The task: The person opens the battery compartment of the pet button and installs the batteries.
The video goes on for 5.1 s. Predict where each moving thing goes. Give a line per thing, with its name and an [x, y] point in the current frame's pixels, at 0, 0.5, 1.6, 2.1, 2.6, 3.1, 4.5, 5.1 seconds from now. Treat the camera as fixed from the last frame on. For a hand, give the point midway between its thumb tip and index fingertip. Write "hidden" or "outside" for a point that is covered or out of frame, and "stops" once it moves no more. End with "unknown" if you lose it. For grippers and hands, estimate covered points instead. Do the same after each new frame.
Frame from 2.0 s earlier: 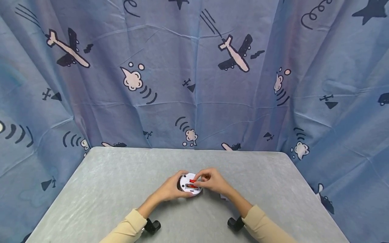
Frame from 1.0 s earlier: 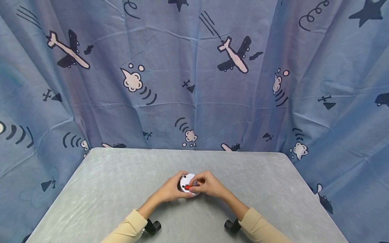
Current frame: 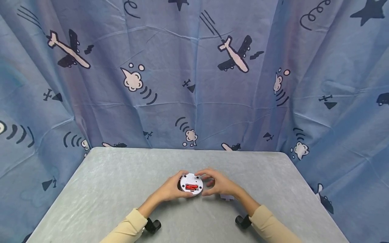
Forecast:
left hand: [197, 183] [198, 183] [198, 182] [197, 182] [198, 183] [197, 183] [172, 172] [182, 179]
right hand: [205, 184] [198, 189] [196, 192] [198, 193] [199, 192] [199, 193] [230, 191] [233, 196]

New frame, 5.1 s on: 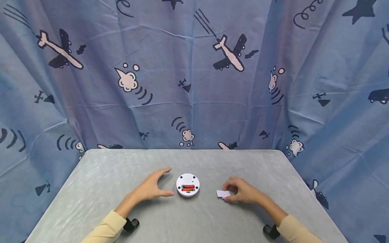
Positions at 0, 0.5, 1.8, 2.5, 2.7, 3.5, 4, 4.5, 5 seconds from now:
white battery cover: [223, 194] [215, 187] [189, 188] stops
left hand: [179, 179] [190, 182] [195, 183] stops
right hand: [230, 195] [221, 188] [197, 189] stops

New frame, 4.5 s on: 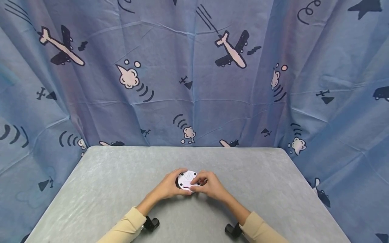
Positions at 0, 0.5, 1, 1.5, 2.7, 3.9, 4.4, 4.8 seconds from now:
pink and white pet button: [188, 182] [188, 181] [190, 181] [190, 181] [191, 181] [193, 179] stops
right hand: [197, 186] [198, 186] [198, 179] [196, 178] [199, 180] [199, 176] [199, 174] [203, 172]

